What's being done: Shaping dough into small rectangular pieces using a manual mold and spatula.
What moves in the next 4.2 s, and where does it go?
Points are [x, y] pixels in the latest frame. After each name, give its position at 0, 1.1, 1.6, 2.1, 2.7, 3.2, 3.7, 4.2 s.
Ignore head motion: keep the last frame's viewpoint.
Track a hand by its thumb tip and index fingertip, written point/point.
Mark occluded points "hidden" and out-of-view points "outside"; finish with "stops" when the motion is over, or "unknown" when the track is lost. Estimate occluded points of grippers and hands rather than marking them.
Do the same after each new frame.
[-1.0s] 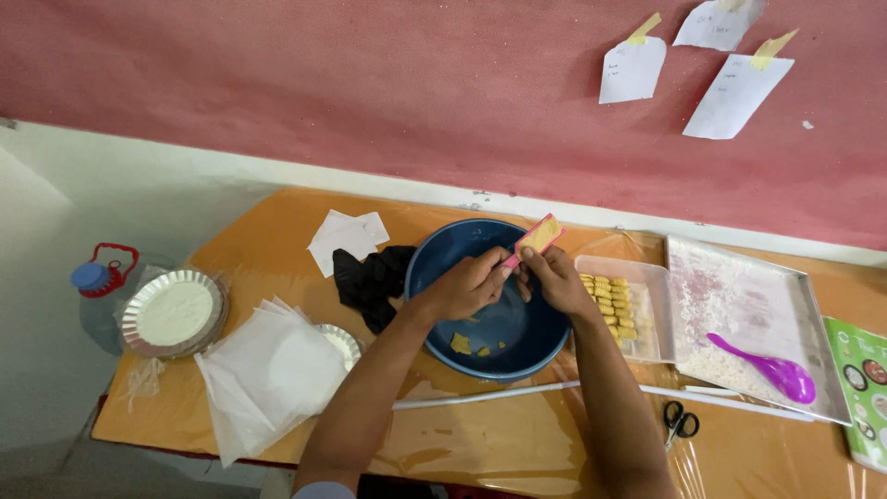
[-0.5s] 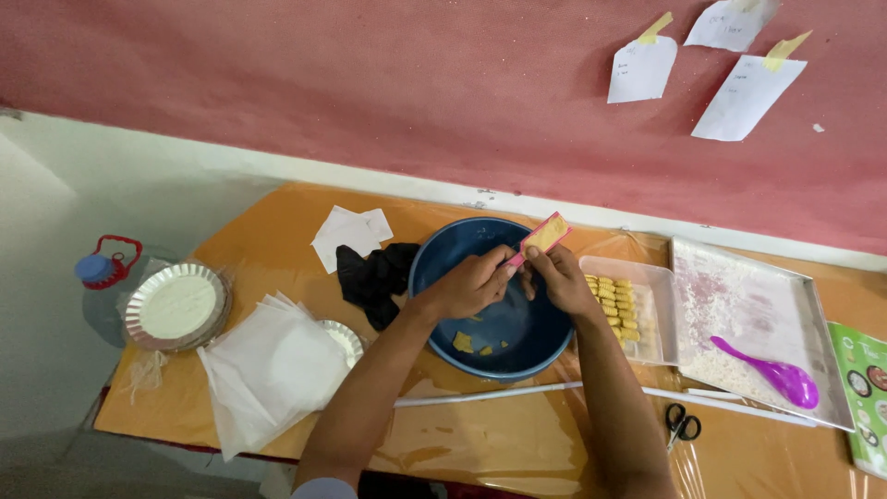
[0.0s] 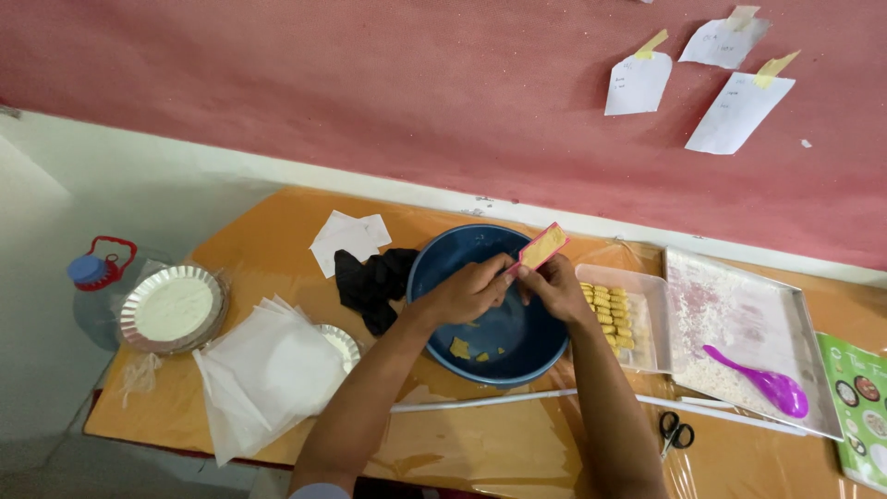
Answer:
pink plastic paddle mold: [535, 252] [535, 249] [534, 249] [535, 250] [534, 251] [535, 254] [530, 255] [523, 271]
small piece of yellow dough: [543, 247] [545, 241] [543, 242] [547, 241] [545, 241] [551, 242] [549, 242] [546, 272]
left hand: [509, 275]/[518, 279] [500, 282]/[518, 276] [501, 282]/[518, 274] [499, 282]/[517, 275] [499, 282]/[516, 277] [498, 285]/[515, 279] [498, 286]/[517, 279] [488, 276]/[497, 281]
right hand: [520, 266]/[520, 278] [520, 257]/[529, 251] [518, 263]/[533, 226] [527, 251]/[544, 218] [528, 253]/[555, 215] [529, 249]/[557, 212] [562, 236]/[564, 213] [559, 248]/[553, 229]

